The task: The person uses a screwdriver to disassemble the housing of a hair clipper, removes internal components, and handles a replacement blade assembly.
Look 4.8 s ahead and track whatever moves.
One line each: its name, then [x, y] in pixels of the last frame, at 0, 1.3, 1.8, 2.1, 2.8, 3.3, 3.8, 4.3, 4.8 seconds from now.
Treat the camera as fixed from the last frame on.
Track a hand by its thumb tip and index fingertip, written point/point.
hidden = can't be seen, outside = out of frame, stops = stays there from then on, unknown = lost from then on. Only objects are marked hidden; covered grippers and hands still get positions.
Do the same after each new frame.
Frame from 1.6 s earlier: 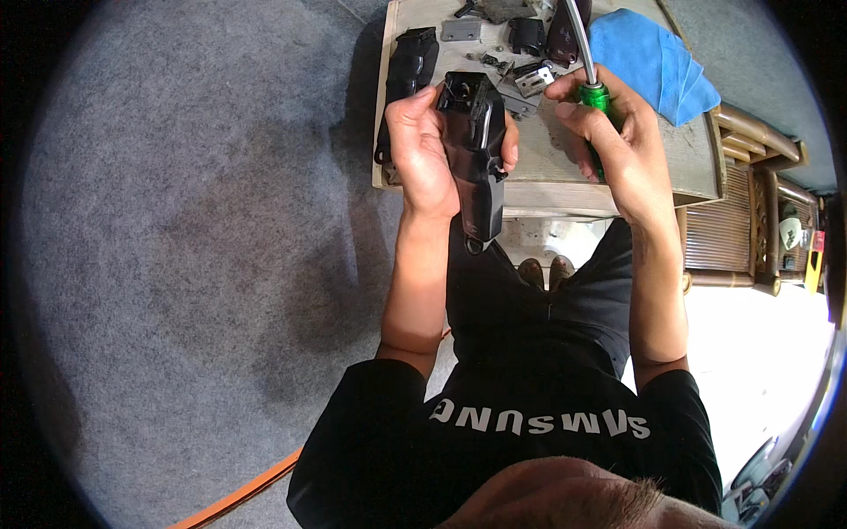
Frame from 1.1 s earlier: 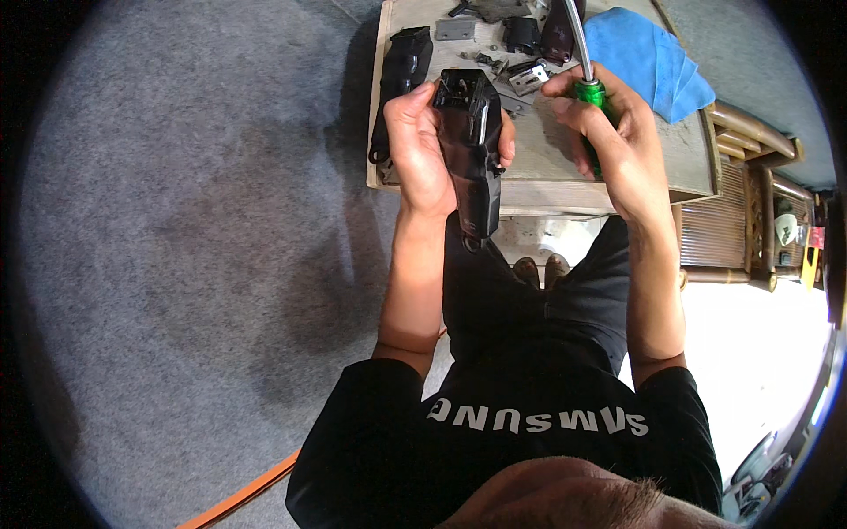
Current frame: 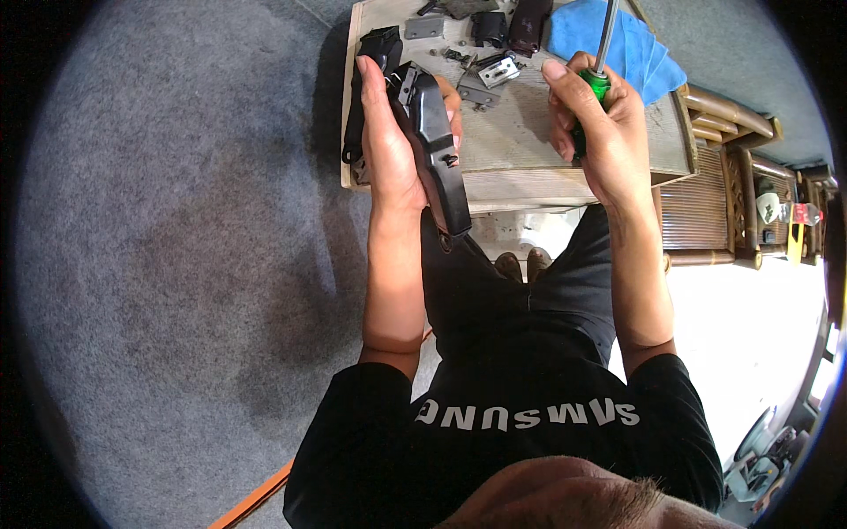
black hair clipper body: [431, 148] [419, 148] [427, 143] [436, 139] [443, 138] [436, 132] stops
green-handled screwdriver: hidden hidden outside outside [544, 34] [547, 24] [549, 71] [563, 6] outside
left hand: [356, 62]/[432, 101] [348, 62]/[428, 83] [370, 87]/[421, 81] [383, 84]/[430, 77] [398, 86]/[432, 69] [378, 80]/[422, 76] [384, 78]/[418, 67] [386, 79]/[413, 67] [379, 80]/[411, 69]

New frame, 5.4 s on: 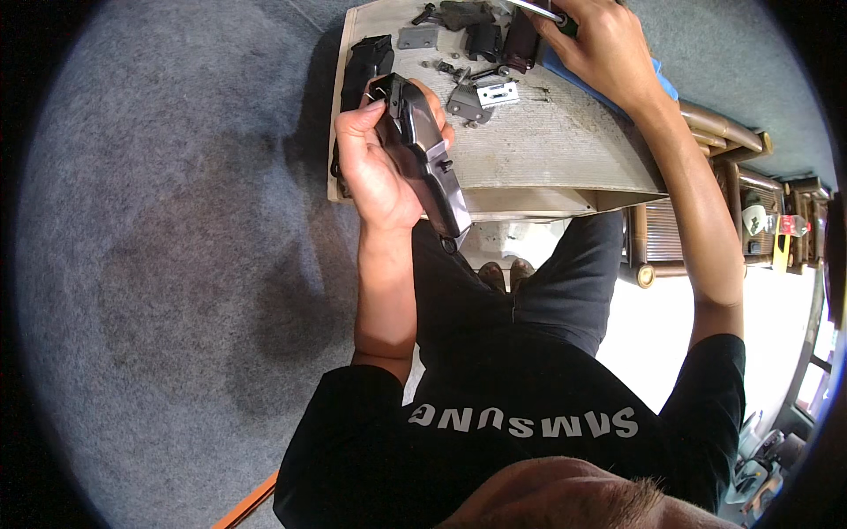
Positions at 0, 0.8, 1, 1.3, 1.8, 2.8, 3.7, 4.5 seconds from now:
black hair clipper body: [422, 156] [430, 153] [428, 156] [426, 159] [423, 161] [424, 162] [423, 163] [436, 175]
green-handled screwdriver: [561, 20] outside [502, 22] [505, 58] hidden hidden hidden hidden
blue cloth: [577, 77] [577, 77] [577, 77] [577, 77] [577, 77] [577, 77] [614, 46] [573, 49]
left hand: [365, 106]/[411, 91] [374, 97]/[421, 102] [374, 101]/[424, 102] [373, 105]/[421, 97] [370, 108]/[414, 94] [367, 111]/[412, 101] [369, 110]/[415, 97] [404, 131]/[444, 108]
right hand: [544, 24]/[540, 7] [478, 4]/[490, 1] [486, 38]/[483, 24] [481, 73]/[473, 56] outside [559, 1]/[581, 6] outside outside

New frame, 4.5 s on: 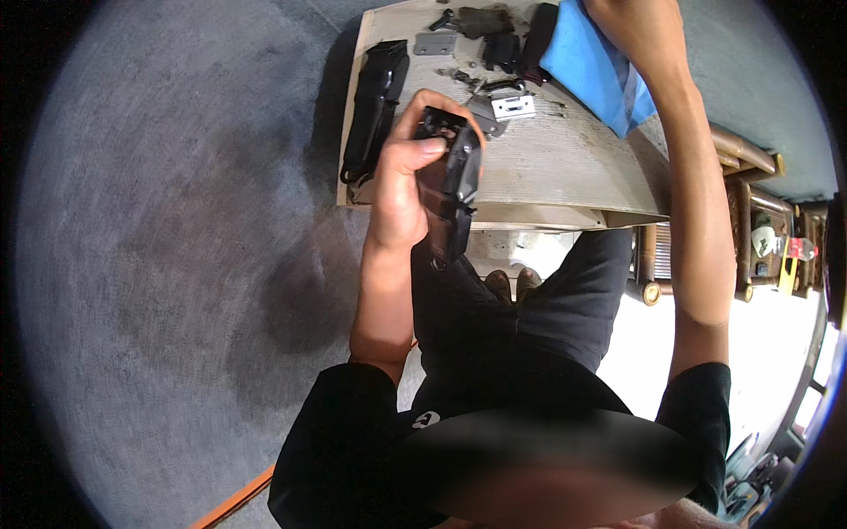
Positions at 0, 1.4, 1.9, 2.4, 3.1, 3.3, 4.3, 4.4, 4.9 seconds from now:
green-handled screwdriver: hidden [674, 54] outside outside [586, 9] [589, 10] [524, 41] stops
blue cloth: [594, 66] [624, 33] [599, 77] stops
left hand: [419, 140]/[461, 118] [435, 145]/[468, 124] [433, 144]/[465, 126] [436, 147]/[466, 126] [425, 141]/[462, 119] [422, 128]/[459, 111] stops
right hand: outside outside outside/[618, 13] outside [561, 17]/[574, 19] [561, 18]/[575, 19] [505, 62]/[516, 42] [507, 60]/[517, 40] [515, 51]/[506, 35]

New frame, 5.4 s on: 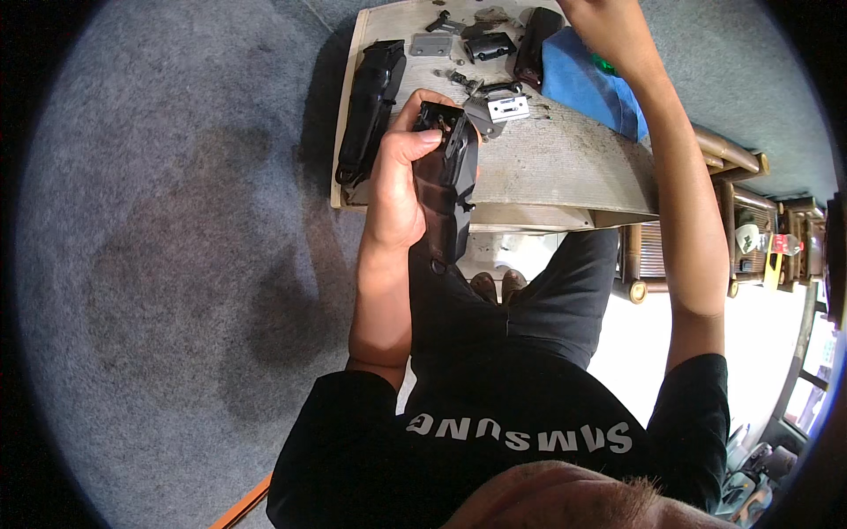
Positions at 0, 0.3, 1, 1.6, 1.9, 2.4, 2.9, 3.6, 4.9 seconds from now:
black hair clipper body: [446, 184] [446, 184] [449, 186] [406, 234] [337, 247] [346, 237] [358, 228] [399, 249] [460, 179]
green-handled screwdriver: [600, 56] [580, 48] [522, 30] [521, 31] [547, 51] [559, 54] [556, 54] [550, 61] [504, 53]
silver-white clipper blade: [508, 107] [508, 107] [508, 107] [508, 107] [511, 109] [509, 87] [502, 80] [513, 104] [520, 107]
left hand: [417, 134]/[453, 115] [417, 137]/[454, 119] [426, 142]/[460, 122] [340, 192]/[392, 173] [276, 237]/[302, 193] [297, 221]/[317, 178] [308, 206]/[330, 164] [361, 240]/[388, 188] [434, 101]/[454, 105]
right hand: outside outside [509, 41]/[498, 25] [509, 37]/[500, 25] [512, 98]/[503, 72] [529, 84]/[528, 76] [522, 83]/[527, 76] [526, 88]/[526, 80] [484, 59]/[474, 44]

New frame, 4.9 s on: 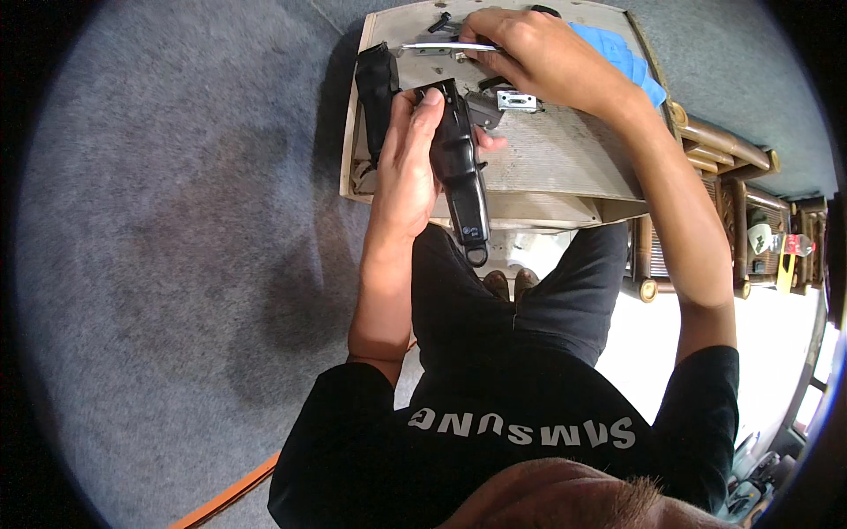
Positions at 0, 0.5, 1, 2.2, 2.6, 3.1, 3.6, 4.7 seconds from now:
black hair clipper body: [458, 165] [469, 129] [489, 119] [512, 134] [462, 134] stops
green-handled screwdriver: [500, 49] [496, 32] [505, 17] [507, 19] [509, 23] [507, 58] [522, 3] [662, 274]
dark grey-green scrap of rag: hidden hidden hidden hidden hidden hidden [481, 27] [649, 230]
small metal clipper bracket: hidden hidden hidden hidden hidden [410, 42] [408, 114] [491, 253]
left hand: [433, 94]/[453, 98] [429, 61]/[443, 68] [466, 93]/[432, 79] [510, 153]/[473, 114] [452, 87]/[447, 64] [420, 58]/[446, 59] [406, 119]/[443, 109] [482, 262]/[501, 278]
right hand: [481, 55]/[472, 42] [492, 34]/[484, 21] [498, 24]/[496, 12] [501, 25]/[499, 13] [490, 28]/[476, 7] [471, 60]/[444, 44] [521, 15]/outside [653, 227]/[658, 194]

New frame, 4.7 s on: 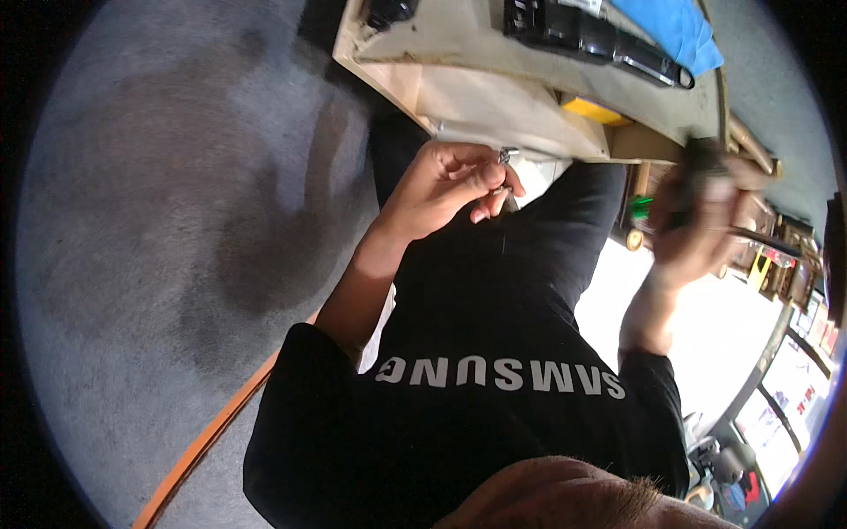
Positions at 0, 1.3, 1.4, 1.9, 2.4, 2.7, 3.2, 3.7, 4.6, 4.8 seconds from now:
green-handled screwdriver: [708, 225] [547, 181] [538, 177] [532, 174] [534, 179] [523, 184] [538, 178] [539, 177] [536, 179] [534, 182]
dark grey-green scrap of rag: [699, 175] [512, 165] [511, 167] [510, 172] [515, 171] [503, 173] [514, 168] [514, 169] [513, 169] [512, 178]
small metal clipper bracket: [506, 159] [499, 167] [496, 164] [489, 173] [497, 158] [493, 157] [494, 163] [491, 155] [501, 165] [503, 167]
left hand: [497, 167]/[512, 191] [493, 163]/[499, 179] [490, 164]/[496, 180] [484, 168]/[485, 191] [497, 162]/[502, 169] [496, 164]/[502, 160] [488, 157]/[495, 164] [484, 157]/[494, 163] [493, 168]/[489, 174] [499, 167]/[494, 170]
right hand: [709, 172]/[715, 141] [507, 168]/[513, 163] [503, 171]/[506, 166] [502, 177]/[501, 162] [514, 161]/[507, 164] [501, 162]/[493, 172] [516, 166]/[517, 163] [506, 171]/[512, 163] [515, 167]/[515, 153] [514, 168]/[504, 168]

